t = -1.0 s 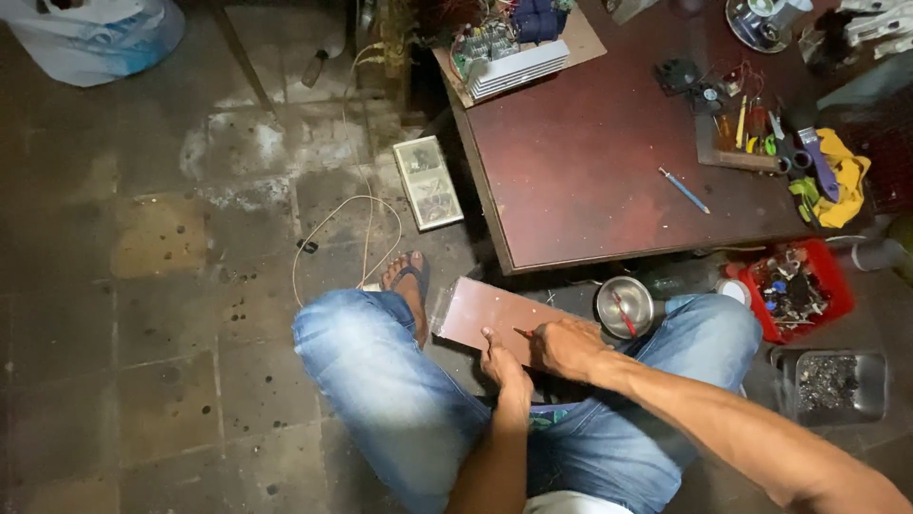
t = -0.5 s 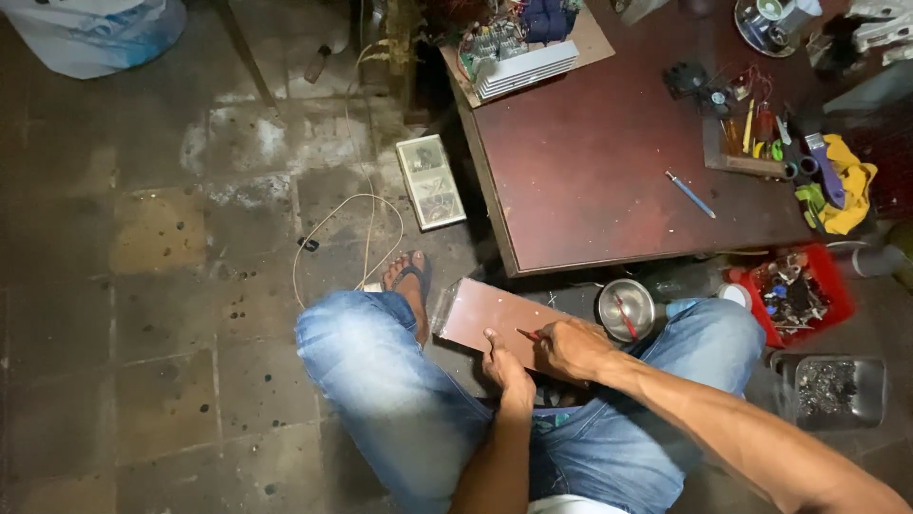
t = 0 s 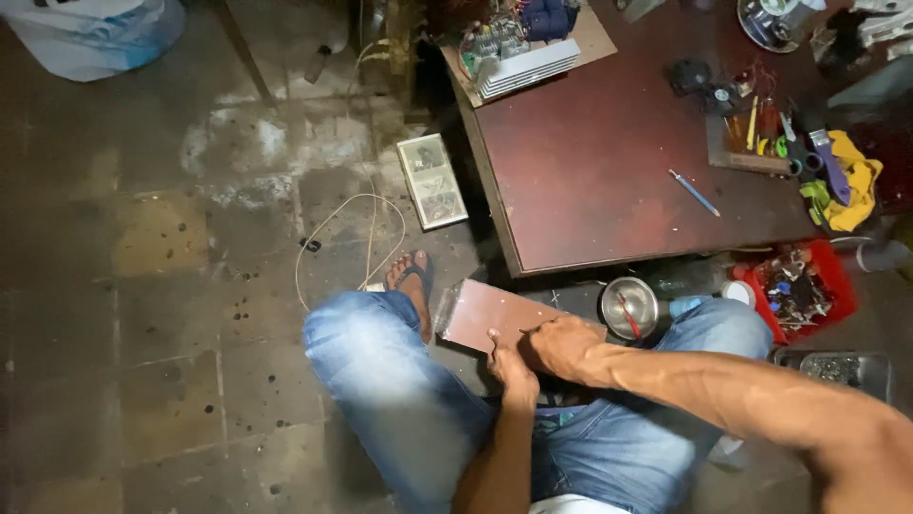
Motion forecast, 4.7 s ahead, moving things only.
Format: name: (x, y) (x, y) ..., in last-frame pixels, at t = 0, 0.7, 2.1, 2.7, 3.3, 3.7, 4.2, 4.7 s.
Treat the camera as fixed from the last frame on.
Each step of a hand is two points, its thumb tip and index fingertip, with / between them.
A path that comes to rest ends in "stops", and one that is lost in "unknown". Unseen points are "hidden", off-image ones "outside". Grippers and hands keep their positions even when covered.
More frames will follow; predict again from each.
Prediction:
left hand: (492, 314)/(499, 338) (495, 319)/(507, 341) (495, 320)/(493, 342) (497, 334)/(494, 347) (493, 326)/(491, 352) (494, 324)/(489, 341) (490, 329)/(485, 351) (483, 316)/(493, 333)
right hand: (550, 349)/(555, 355) (545, 363)/(553, 369) (529, 336)/(542, 341) (530, 348)/(540, 358) (536, 349)/(540, 359) (549, 340)/(548, 344) (541, 345)/(538, 347) (534, 349)/(542, 351)

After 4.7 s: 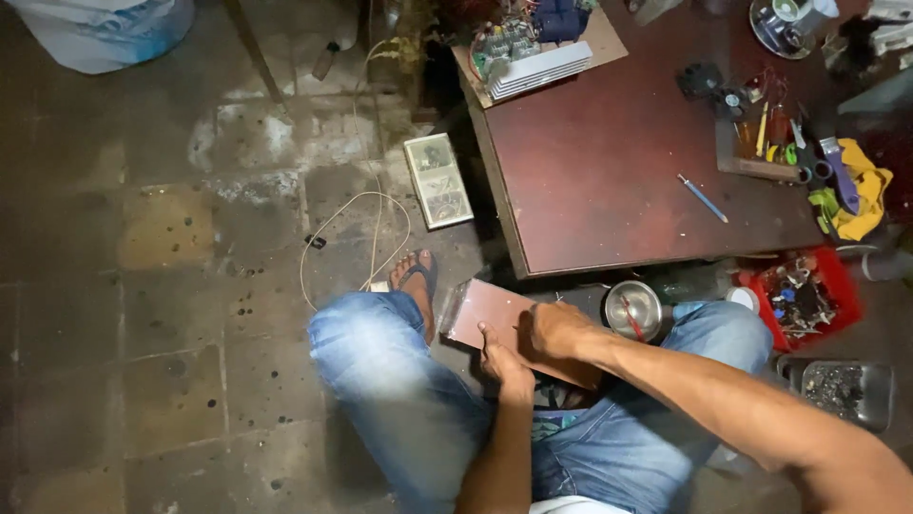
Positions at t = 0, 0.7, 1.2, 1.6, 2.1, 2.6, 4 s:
left hand: (486, 315)/(495, 332) (482, 297)/(495, 334) (488, 311)/(503, 332) (478, 300)/(489, 330) (484, 293)/(487, 316) (492, 304)/(492, 333) (495, 316)/(490, 334)
right hand: (536, 350)/(545, 352) (534, 330)/(543, 336) (539, 352)/(549, 356) (527, 329)/(534, 334) (518, 359)/(528, 363) (528, 337)/(535, 342) (536, 338)/(544, 351)

